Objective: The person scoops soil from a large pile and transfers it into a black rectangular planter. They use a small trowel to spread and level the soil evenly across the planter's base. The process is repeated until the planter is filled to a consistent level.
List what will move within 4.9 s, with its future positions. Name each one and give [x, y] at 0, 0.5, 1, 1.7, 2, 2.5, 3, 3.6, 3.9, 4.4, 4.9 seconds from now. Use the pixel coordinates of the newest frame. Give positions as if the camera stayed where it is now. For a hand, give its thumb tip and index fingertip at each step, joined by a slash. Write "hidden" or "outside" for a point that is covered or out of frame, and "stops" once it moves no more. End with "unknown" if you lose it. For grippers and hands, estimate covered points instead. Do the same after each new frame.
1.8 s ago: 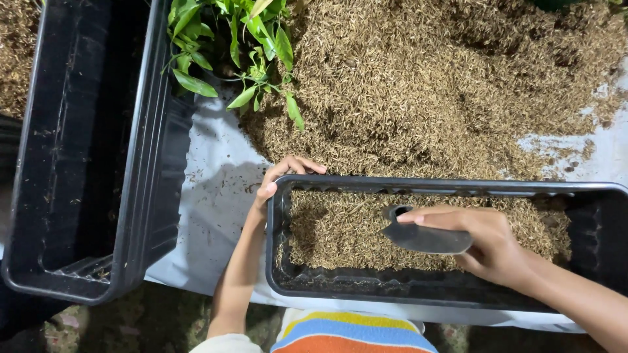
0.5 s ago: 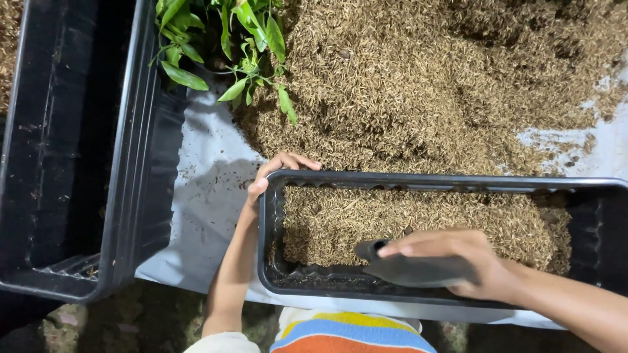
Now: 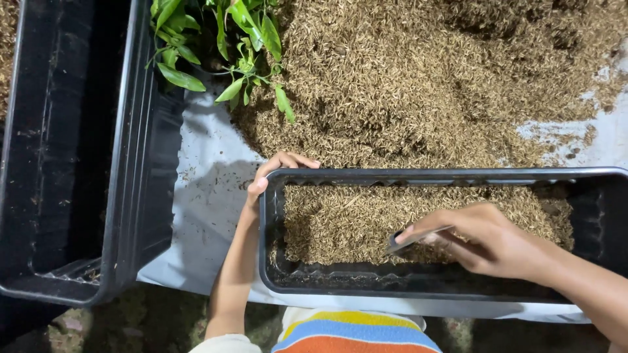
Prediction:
black rectangular planter with soil: [446, 235] [447, 235] [447, 235] [446, 234] [445, 236] [390, 233] [377, 236] [377, 236] [376, 234] [378, 231] [383, 229]
small dark metal trowel: [416, 237] [433, 215] [434, 208] [442, 221] [427, 232] [434, 234] [387, 263] [385, 274] [387, 266] [376, 234] [398, 218]
left hand: [263, 181]/[296, 175] [265, 181]/[295, 177] [266, 180]/[294, 176] [273, 191]/[281, 172] [270, 191]/[283, 171] [220, 179]/[231, 165] [208, 171]/[218, 150] [325, 159]/[339, 151] [358, 172]/[373, 170] [353, 170]/[378, 166] [348, 170]/[381, 166]
right hand: [433, 237]/[404, 235] [461, 219]/[431, 208] [457, 212]/[430, 198] [463, 223]/[441, 215] [448, 233]/[423, 214] [460, 237]/[433, 218] [409, 266]/[383, 256] [413, 279]/[372, 261] [407, 277]/[373, 252] [398, 231]/[364, 225] [424, 220]/[388, 210]

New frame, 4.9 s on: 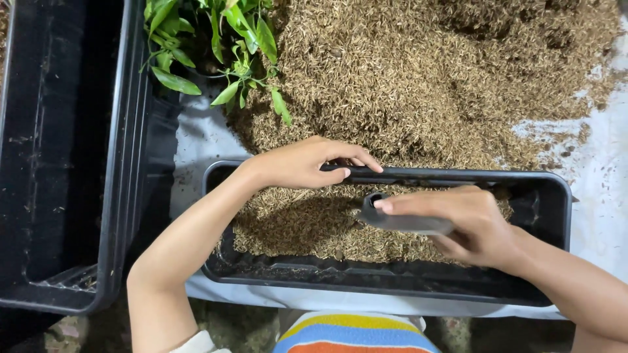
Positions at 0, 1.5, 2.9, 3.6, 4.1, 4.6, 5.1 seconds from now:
small dark metal trowel: [400, 220] [409, 236] [386, 271] [385, 245] [382, 242] [379, 251] [359, 255]
right hand: [426, 221]/[390, 211] [440, 238]/[400, 227] [410, 257]/[374, 257] [397, 243]/[366, 233] [394, 244]/[369, 228] [379, 250]/[358, 237] [366, 253]/[345, 246]

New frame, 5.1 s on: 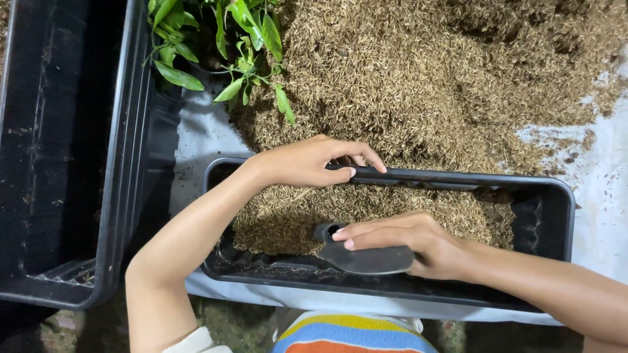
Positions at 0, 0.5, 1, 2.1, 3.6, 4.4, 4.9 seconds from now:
small dark metal trowel: [361, 257] [414, 245] [400, 233] [450, 253] [408, 253] [406, 237] [414, 226]
right hand: [368, 256]/[347, 248] [416, 250]/[390, 231] [434, 234]/[394, 221] [474, 251]/[439, 241] [428, 248]/[392, 245] [428, 229]/[392, 224] [442, 218]/[403, 215]

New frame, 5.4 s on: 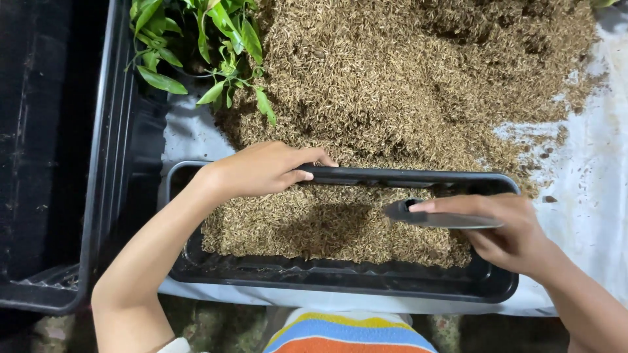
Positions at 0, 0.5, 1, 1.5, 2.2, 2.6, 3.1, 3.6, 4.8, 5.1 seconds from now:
small dark metal trowel: [439, 218] [434, 223] [401, 211] [387, 253] [449, 250] [455, 234] [472, 226] [504, 218] [511, 219] [508, 238]
right hand: [461, 217]/[429, 210] [447, 225]/[421, 209] [421, 206]/[391, 206] [404, 247]/[375, 246] [481, 246]/[439, 242] [484, 230]/[455, 226] [493, 236]/[462, 212] [541, 226]/[503, 203] [544, 231]/[518, 210] [528, 246]/[502, 224]

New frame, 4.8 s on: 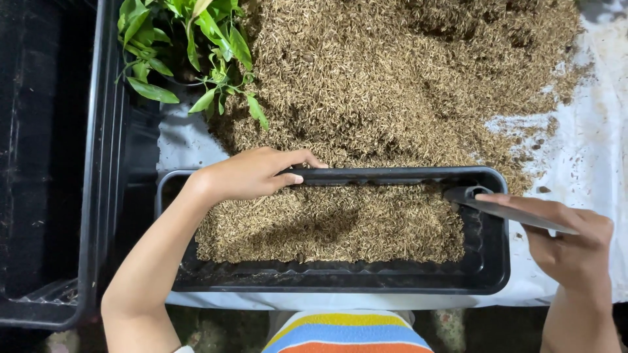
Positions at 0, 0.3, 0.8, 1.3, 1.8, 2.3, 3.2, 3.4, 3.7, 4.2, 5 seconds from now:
small dark metal trowel: [506, 212] [504, 231] [536, 272] [495, 244] [465, 253] [468, 258] [428, 215] [486, 229] [482, 233] [483, 223] [535, 246]
right hand: [540, 223]/[512, 203] [524, 238]/[497, 217] [566, 293]/[512, 248] [524, 241]/[488, 232] [490, 256]/[450, 242] [491, 258]/[457, 242] [454, 219]/[427, 204] [501, 235]/[468, 210] [495, 236]/[472, 214] [505, 232]/[491, 213] [556, 253]/[516, 224]

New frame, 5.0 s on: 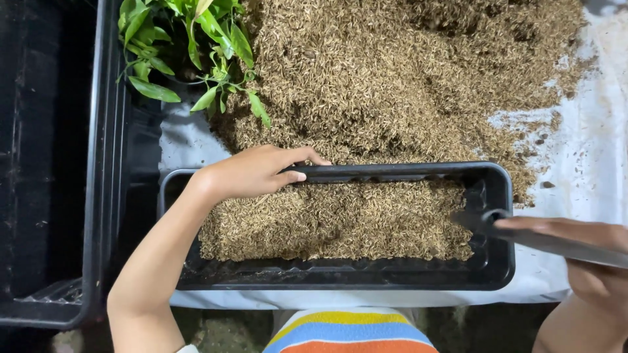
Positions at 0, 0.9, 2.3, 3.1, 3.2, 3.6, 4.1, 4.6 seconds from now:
small dark metal trowel: [540, 240] [530, 265] [446, 210] [401, 215] [409, 219] [433, 212] [465, 213] [487, 203]
right hand: [561, 246]/[520, 218] [552, 267]/[502, 243] [474, 214]/[445, 198] [423, 215]/[398, 205] [418, 218]/[398, 205] [431, 226]/[425, 199] [484, 231]/[452, 198] [500, 208]/[484, 194]

